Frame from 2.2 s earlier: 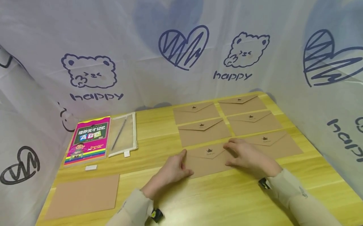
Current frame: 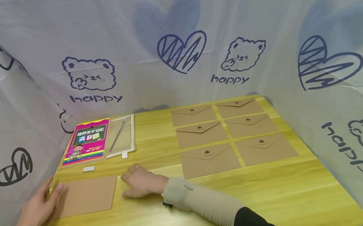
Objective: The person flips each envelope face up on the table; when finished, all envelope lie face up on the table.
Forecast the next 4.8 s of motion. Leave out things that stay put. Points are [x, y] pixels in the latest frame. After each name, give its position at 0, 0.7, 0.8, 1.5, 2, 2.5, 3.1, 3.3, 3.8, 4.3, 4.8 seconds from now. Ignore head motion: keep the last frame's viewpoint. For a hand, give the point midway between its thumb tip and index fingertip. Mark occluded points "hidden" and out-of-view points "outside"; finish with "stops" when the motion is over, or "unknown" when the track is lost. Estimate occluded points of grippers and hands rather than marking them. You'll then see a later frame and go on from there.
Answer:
brown kraft envelope with crown logo: [84, 196] [84, 196] [83, 196] [78, 196] [79, 192] [77, 191] [84, 185] [89, 176] [96, 182] [105, 190] [105, 193]
left hand: [60, 177] [61, 177] [61, 177] [48, 178] [46, 178] [47, 178] [78, 175] [94, 175] [115, 179] [105, 174] [74, 168]
right hand: [123, 183] [113, 187] [113, 187] [109, 176] [112, 169] [107, 166] [93, 165] [94, 166] [107, 169] [116, 175] [121, 177]

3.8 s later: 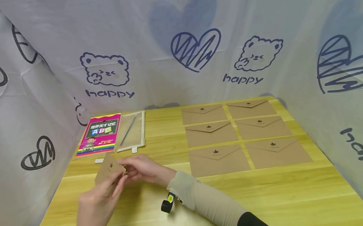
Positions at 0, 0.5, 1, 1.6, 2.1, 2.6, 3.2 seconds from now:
brown kraft envelope with crown logo: [109, 174] [116, 182] [116, 185] [111, 187] [103, 182] [104, 182] hidden
left hand: [126, 172] [116, 167] [88, 159] [91, 165] [82, 167] [81, 172] unknown
right hand: [118, 163] [126, 169] [131, 171] [128, 172] [131, 168] [133, 164] unknown

